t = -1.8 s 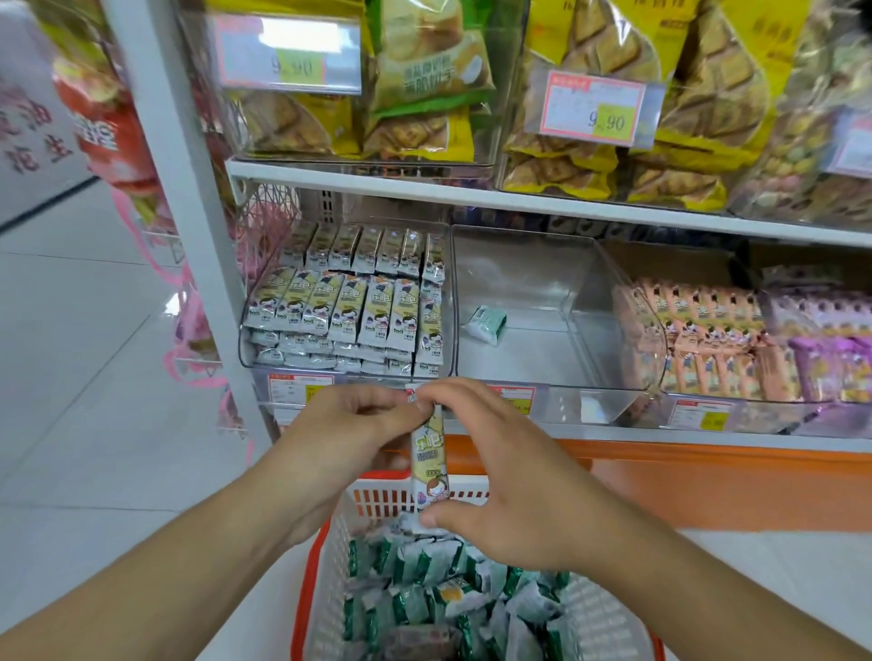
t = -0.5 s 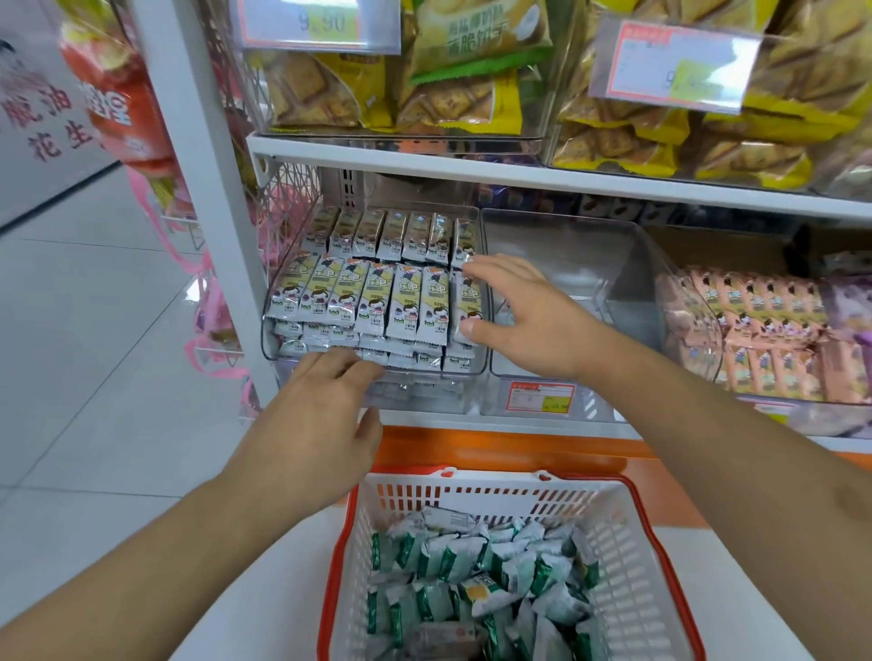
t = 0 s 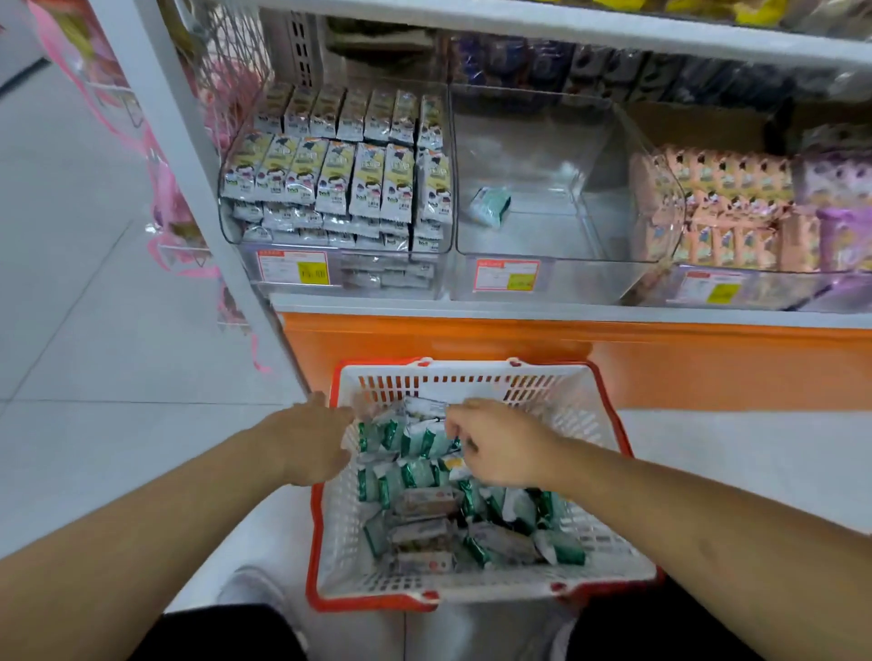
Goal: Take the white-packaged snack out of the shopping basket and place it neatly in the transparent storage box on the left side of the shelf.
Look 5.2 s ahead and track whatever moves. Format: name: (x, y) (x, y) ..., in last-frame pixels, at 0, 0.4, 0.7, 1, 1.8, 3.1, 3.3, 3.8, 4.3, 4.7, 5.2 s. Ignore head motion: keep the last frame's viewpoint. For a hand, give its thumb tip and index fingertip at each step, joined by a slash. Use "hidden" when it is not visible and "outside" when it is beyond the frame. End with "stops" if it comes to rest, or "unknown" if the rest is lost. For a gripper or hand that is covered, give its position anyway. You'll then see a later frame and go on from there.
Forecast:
white and yellow snack bar: hidden hidden (417, 495) (422, 398) (439, 315) (284, 96) (281, 90) (269, 88) stops
left hand: (352, 449)/(354, 409) (329, 508)/(339, 452) (334, 472)/(333, 442) (406, 372)/(395, 401) (428, 314)/(433, 289) (282, 240)/(289, 208) (282, 233)/(288, 201) (282, 235)/(290, 203) (311, 281)/(316, 270) (360, 465)/(365, 446) (363, 462)/(360, 450)
right hand: (473, 444)/(456, 435) (440, 525)/(422, 490) (437, 498)/(423, 484) (450, 401)/(416, 380) (439, 353)/(418, 270) (238, 108)/(268, 47) (261, 113)/(279, 74) (241, 102)/(254, 37) (339, 216)/(335, 199) (446, 503)/(437, 498) (438, 544)/(439, 515)

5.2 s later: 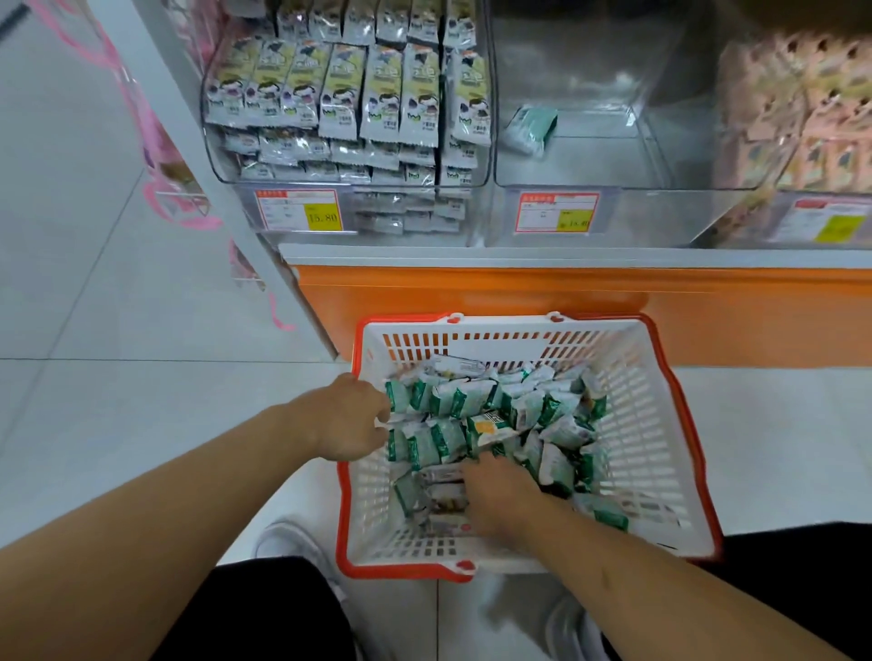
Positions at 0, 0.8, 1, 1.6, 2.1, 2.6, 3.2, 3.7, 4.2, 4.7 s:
white and yellow snack bar: hidden (471, 411) (490, 388) (445, 255) (365, 69) outside stops
white and yellow snack bar: hidden hidden hidden hidden hidden hidden hidden (530, 525) (518, 453) (505, 378)
left hand: (390, 427)/(387, 413) (477, 430)/(456, 411) (496, 383)/(483, 362) (436, 244)/(433, 278) (291, 169)/(304, 161) (287, 150)/(293, 162) (293, 157)/(302, 146) (411, 365)/(388, 379) (415, 432)/(372, 454) (467, 374)/(444, 389)
right hand: (471, 507)/(471, 477) (464, 372)/(465, 398) (468, 277)/(481, 307) (428, 324)/(428, 184) (333, 116)/outside outside outside (473, 341)/(475, 351) (534, 507)/(527, 496) (530, 391)/(508, 359)

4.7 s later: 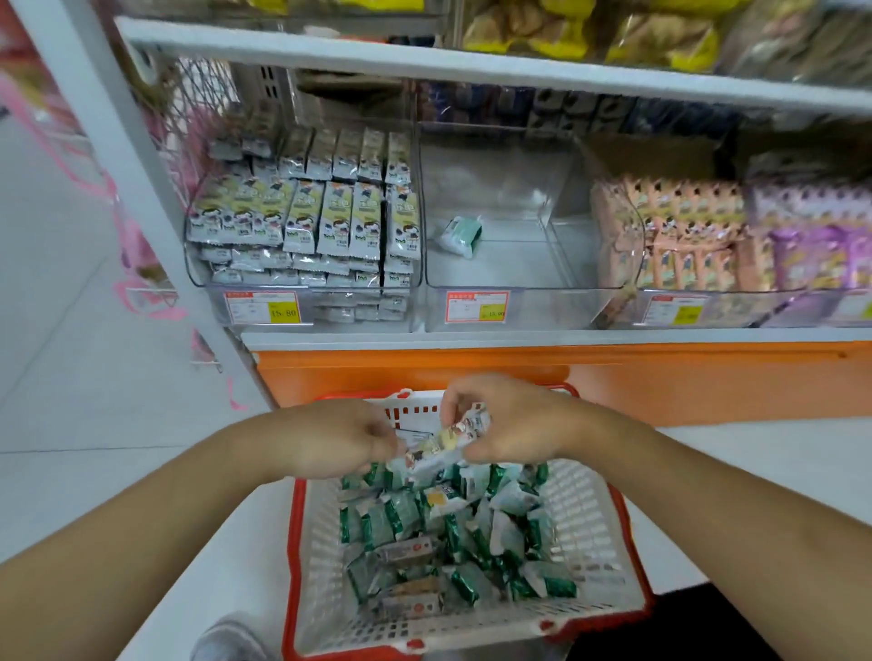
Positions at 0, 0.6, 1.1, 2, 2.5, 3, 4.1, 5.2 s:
white and yellow snack bar: (439, 444) (390, 372) (394, 366) (293, 127) stops
white and yellow snack bar: hidden hidden hidden hidden hidden (378, 551) (369, 494) (371, 358)
left hand: (409, 444)/(390, 459) (397, 319)/(407, 346) (385, 304)/(401, 339) (262, 271)/(266, 266) (268, 267)/(271, 252) (367, 455)/(348, 460) (333, 451)/(323, 471) (366, 332)/(381, 343)
right hand: (462, 455)/(442, 428) (406, 430)/(399, 330) (385, 413)/(387, 287) (266, 134)/(298, 108) (269, 144)/(282, 79) (395, 424)/(387, 410) (384, 510)/(375, 489) (365, 410)/(354, 292)

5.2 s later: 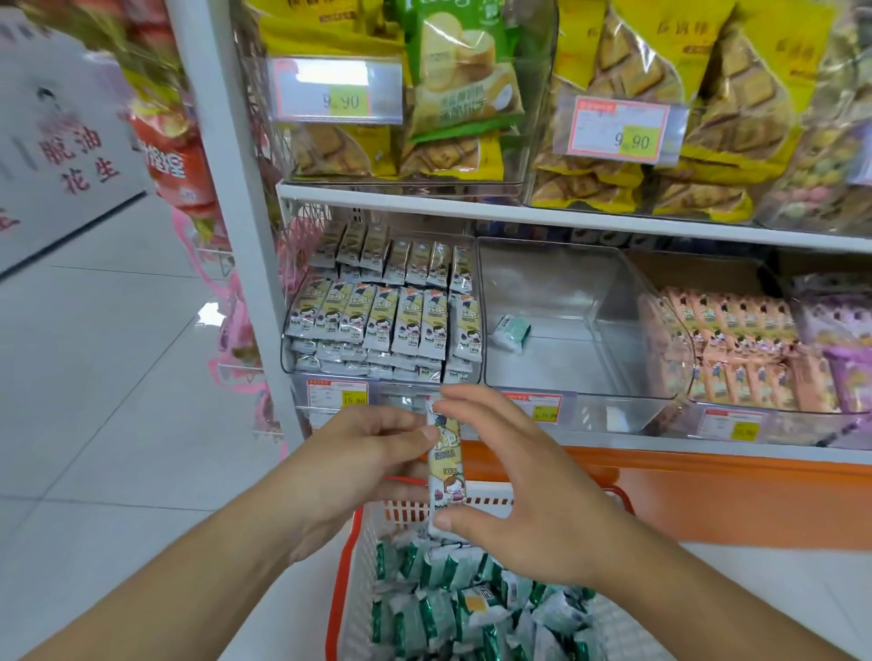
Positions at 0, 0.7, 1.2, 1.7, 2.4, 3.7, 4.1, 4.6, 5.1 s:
white and yellow snack bar: (446, 463) (412, 300) (395, 245) stops
white and yellow snack bar: hidden hidden hidden hidden hidden (469, 469) (471, 439) (446, 294) (420, 250)
left hand: (437, 434)/(448, 445) (352, 372)/(352, 357) (351, 372)/(350, 352) (358, 376)/(358, 342) (388, 599)/(351, 611) (477, 471)/(469, 481) (475, 431)/(468, 441) (353, 377)/(350, 355) (357, 386)/(353, 347)
right hand: (434, 511)/(431, 399) (398, 323)/(415, 262) (378, 259)/(401, 222) (393, 274)/(406, 224) outside/(441, 654) (494, 462)/(471, 402) (461, 475)/(463, 395) (435, 311)/(451, 265) (412, 258)/(419, 232)

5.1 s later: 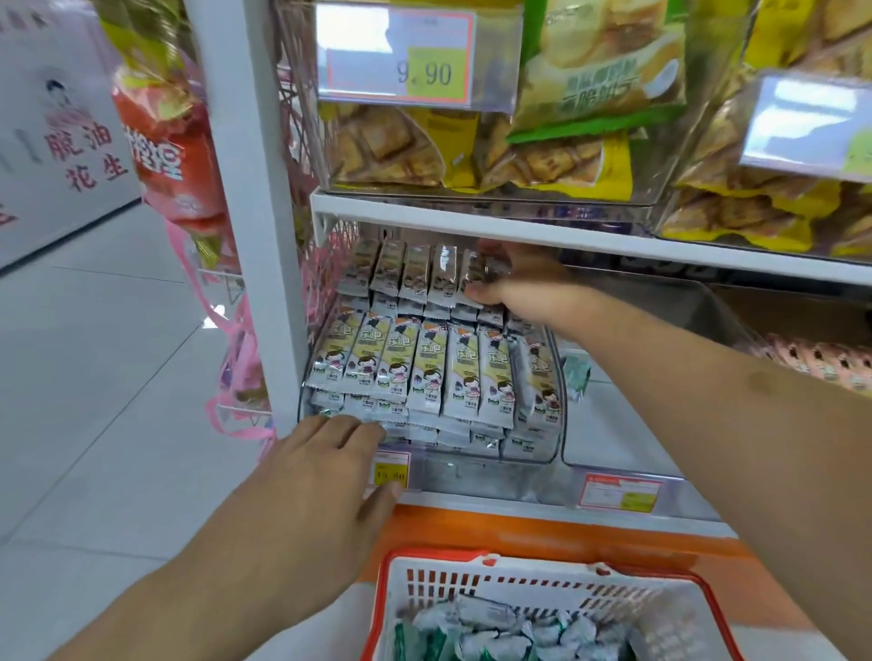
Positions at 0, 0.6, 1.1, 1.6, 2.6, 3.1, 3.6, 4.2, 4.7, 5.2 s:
white and yellow snack bar: hidden hidden outside outside outside (581, 605) (591, 464) (507, 283) stops
left hand: (401, 469)/(393, 407) (404, 467)/(396, 405) (444, 572)/(439, 532) outside outside (580, 564)/(541, 581) (448, 460)/(452, 445) (428, 464)/(415, 448) (425, 463)/(417, 434) (426, 471)/(420, 431)
right hand: (463, 288)/(471, 255) (468, 291)/(480, 236) (545, 506)/(534, 493) outside (561, 616)/(570, 627) (538, 642)/(556, 486) (566, 486)/(592, 391) (496, 297)/(507, 259) (490, 287)/(497, 250) (521, 312)/(529, 258)

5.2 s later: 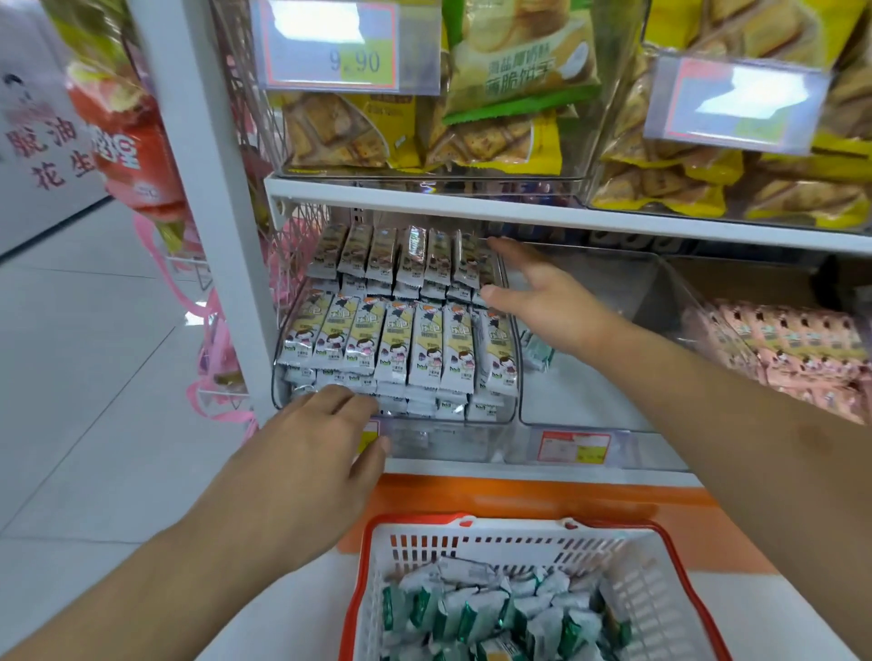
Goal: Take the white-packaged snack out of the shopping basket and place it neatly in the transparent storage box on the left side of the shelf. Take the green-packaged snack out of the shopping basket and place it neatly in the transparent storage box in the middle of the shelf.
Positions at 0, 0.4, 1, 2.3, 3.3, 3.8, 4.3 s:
green and white snack packet: hidden hidden hidden outside (612, 345) (591, 355) (591, 355)
green and white snack packet: (537, 349) (537, 349) (537, 349) (537, 349) (537, 349) (537, 349) (549, 334)
left hand: (389, 433)/(387, 400) (440, 600)/(428, 567) outside (564, 624)/(531, 596) (577, 451)/(588, 400) (580, 453)/(594, 392) (575, 447)/(599, 397)
right hand: (480, 287)/(487, 235) (501, 613)/(488, 545) outside (558, 585)/(532, 563) (611, 356)/(609, 354) (568, 375)/(537, 327) (567, 336)/(547, 322)

